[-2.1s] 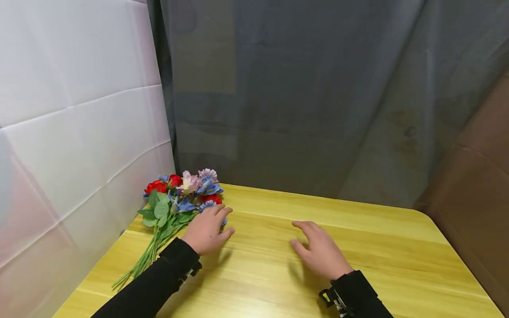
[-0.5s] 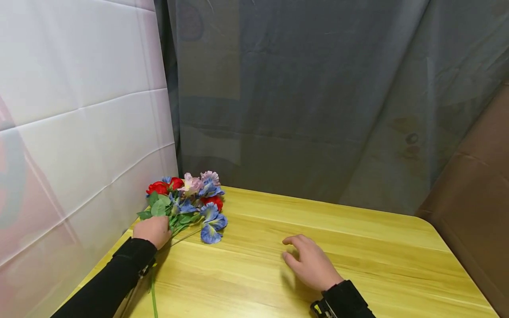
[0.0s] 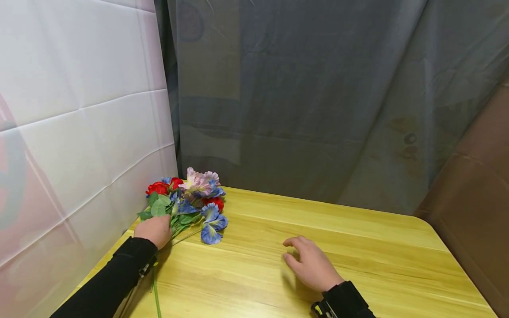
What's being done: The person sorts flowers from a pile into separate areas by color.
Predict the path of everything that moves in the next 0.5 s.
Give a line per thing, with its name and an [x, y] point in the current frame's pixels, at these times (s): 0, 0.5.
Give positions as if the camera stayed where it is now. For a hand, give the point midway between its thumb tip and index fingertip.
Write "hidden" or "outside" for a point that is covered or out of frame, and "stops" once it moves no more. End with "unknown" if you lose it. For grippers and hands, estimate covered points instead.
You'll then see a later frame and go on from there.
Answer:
pink iris flower: [196, 185] [201, 172]
left hand: [175, 228] [192, 222]

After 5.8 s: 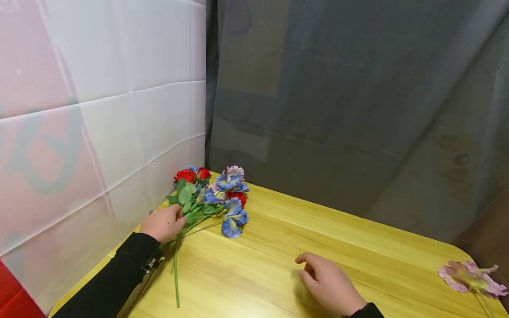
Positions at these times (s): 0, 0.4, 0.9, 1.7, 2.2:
small red rose: [203, 175] [203, 175] [200, 176] [212, 171] [226, 161]
large red rose: [185, 178] [185, 178] [182, 181] [187, 175] [194, 173]
left hand: [187, 221] [178, 227] [177, 229] [176, 222] [195, 219]

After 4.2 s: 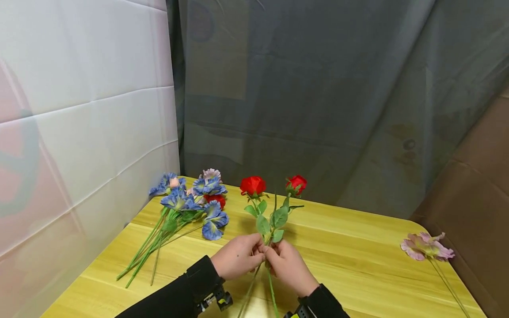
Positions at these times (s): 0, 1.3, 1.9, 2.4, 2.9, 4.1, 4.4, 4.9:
small red rose: [293, 190] [315, 197] [363, 209] [362, 223] stops
large red rose: [254, 192] [267, 218] [267, 218] [267, 218] [267, 218] [267, 218] [267, 219] [264, 219]
left hand: [270, 256] [276, 253] [269, 253] [268, 253] [266, 250] [263, 251] [266, 255] [271, 266]
right hand: [267, 249] [331, 250] [379, 257] [387, 266] [390, 261] [286, 266] [285, 269] [283, 271]

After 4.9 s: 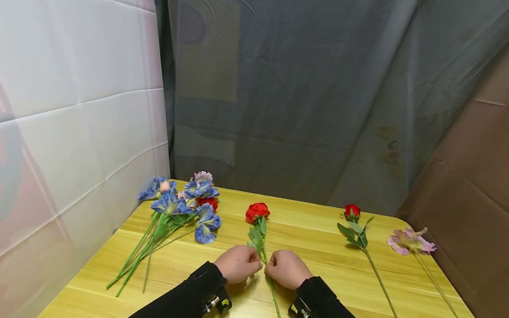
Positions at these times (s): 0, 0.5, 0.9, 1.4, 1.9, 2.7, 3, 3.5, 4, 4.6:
large red rose: [258, 221] [262, 208] [287, 209] [339, 208] [351, 217] [340, 218] stops
left hand: [266, 267] [281, 269] [298, 269] [294, 267] [289, 265] [264, 249] [247, 239] [212, 232] [162, 230] [154, 236]
right hand: [278, 272] [282, 263] [313, 260] [364, 257] [385, 262] [349, 248] [311, 251] [284, 255] [285, 260] [280, 262]

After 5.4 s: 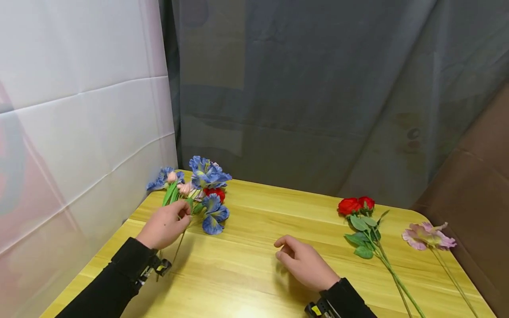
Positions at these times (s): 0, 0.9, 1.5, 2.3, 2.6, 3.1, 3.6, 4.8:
blue iris flower: [208, 172] [264, 189] [276, 194] [312, 212] [314, 212] [319, 213] stops
left hand: [196, 217] [269, 239] [276, 246] [259, 247] [257, 246] [248, 242] [219, 230] [182, 235]
right hand: [281, 250] [267, 243] [286, 240] [324, 244] [323, 243] [311, 240] [291, 247] [284, 255]

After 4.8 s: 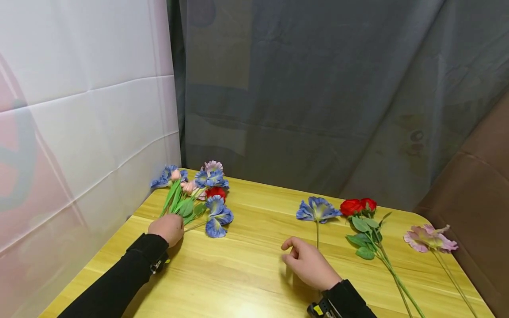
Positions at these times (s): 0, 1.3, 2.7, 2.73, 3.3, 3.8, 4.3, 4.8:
blue iris flower: [218, 216] [252, 194] [307, 200] [307, 201] [300, 208] stops
left hand: [184, 232] [250, 238] [276, 246] [276, 246] [273, 246] [266, 243] [246, 229] [205, 206]
right hand: [286, 254] [270, 251] [316, 236] [316, 237] [319, 240] [307, 236] [287, 245] [283, 248]

